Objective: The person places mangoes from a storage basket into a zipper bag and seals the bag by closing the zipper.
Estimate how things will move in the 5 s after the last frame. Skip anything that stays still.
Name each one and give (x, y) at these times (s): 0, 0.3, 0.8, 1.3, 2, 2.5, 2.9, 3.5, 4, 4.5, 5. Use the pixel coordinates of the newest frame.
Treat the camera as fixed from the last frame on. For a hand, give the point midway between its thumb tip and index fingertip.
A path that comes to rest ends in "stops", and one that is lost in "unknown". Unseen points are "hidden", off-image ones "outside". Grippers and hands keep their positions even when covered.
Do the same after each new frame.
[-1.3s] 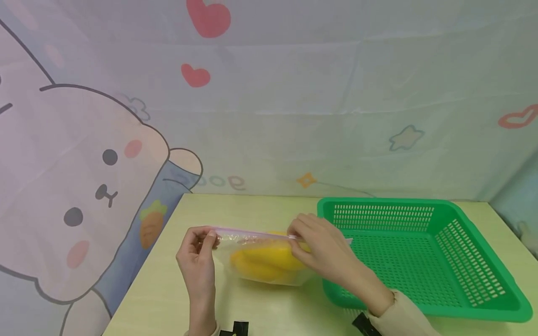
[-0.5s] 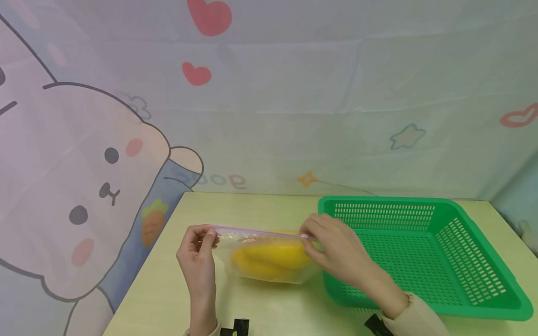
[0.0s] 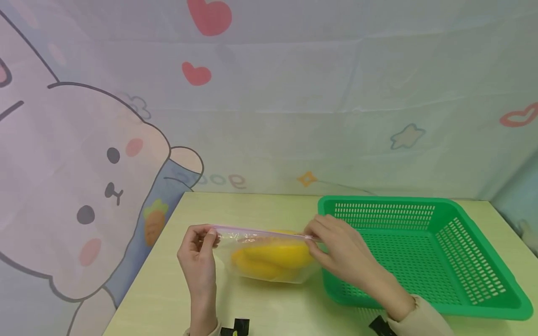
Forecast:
left hand: (215, 226) (214, 226) (214, 226) (214, 226) (214, 225) (214, 225) (214, 225) (213, 226) (211, 225) (215, 232) (229, 239)
right hand: (301, 236) (305, 236) (310, 236) (315, 236) (320, 236) (324, 237) (327, 236) (332, 236) (330, 232) (325, 220) (320, 210)

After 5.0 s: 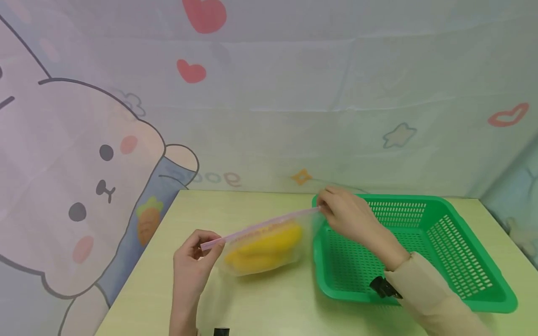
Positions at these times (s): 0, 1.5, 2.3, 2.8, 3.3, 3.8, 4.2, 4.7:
clear zipper bag with yellow mangoes: (263, 245) (267, 245) (266, 249) (264, 250) (265, 251) (261, 254) (258, 256) (253, 259)
left hand: (224, 236) (252, 256) (241, 235) (240, 229) (247, 232) (243, 239) (239, 246) unknown
right hand: (314, 207) (289, 227) (290, 233) (289, 235) (290, 235) (286, 231) (282, 229) (278, 228)

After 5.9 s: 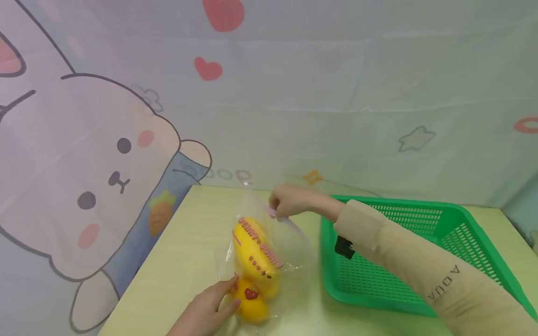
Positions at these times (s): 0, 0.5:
left hand: (242, 281) (253, 294)

